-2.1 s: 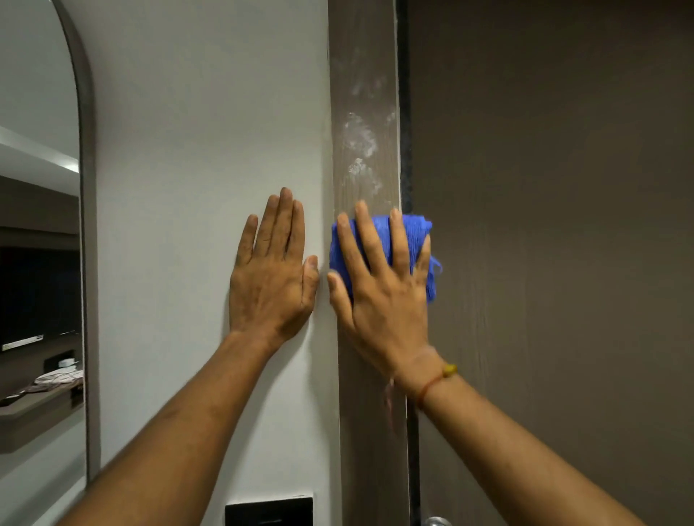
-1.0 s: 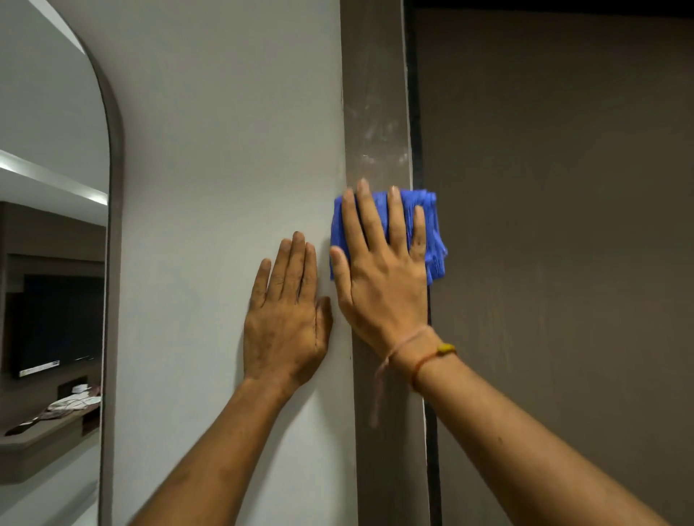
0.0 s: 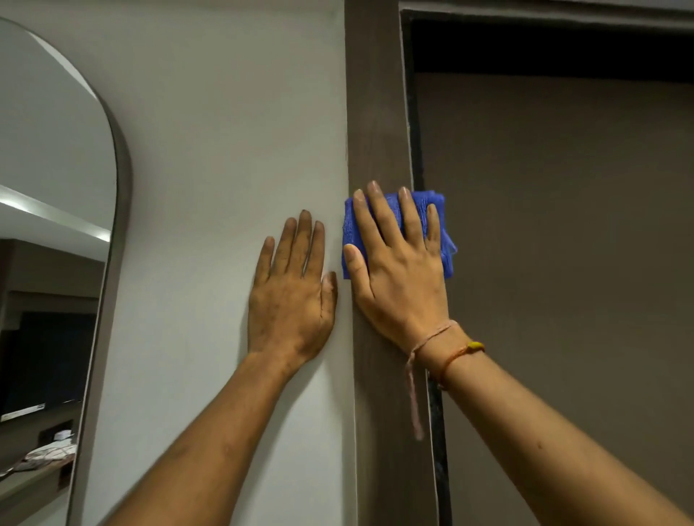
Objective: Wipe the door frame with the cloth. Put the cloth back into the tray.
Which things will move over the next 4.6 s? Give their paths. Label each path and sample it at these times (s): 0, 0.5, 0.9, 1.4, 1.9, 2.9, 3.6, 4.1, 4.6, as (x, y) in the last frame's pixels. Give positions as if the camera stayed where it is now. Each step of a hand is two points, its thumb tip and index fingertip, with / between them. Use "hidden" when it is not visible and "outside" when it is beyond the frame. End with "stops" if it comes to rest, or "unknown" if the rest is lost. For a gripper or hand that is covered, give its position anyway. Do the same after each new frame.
folded blue cloth: (398, 235) (398, 220) (395, 186) (402, 246) (398, 269) (392, 339) (421, 391) outside hidden
left hand: (330, 270)/(313, 217) (328, 278)/(312, 224) (328, 278)/(312, 223) (328, 277)/(312, 225) (328, 278)/(311, 227) (320, 277)/(321, 248) (392, 374)/(371, 374) outside unknown
right hand: (345, 243)/(361, 190) (346, 230)/(360, 178) (346, 186)/(364, 137) (345, 255)/(366, 201) (343, 278)/(364, 224) (330, 391)/(356, 294) (369, 453)/(431, 328) outside unknown

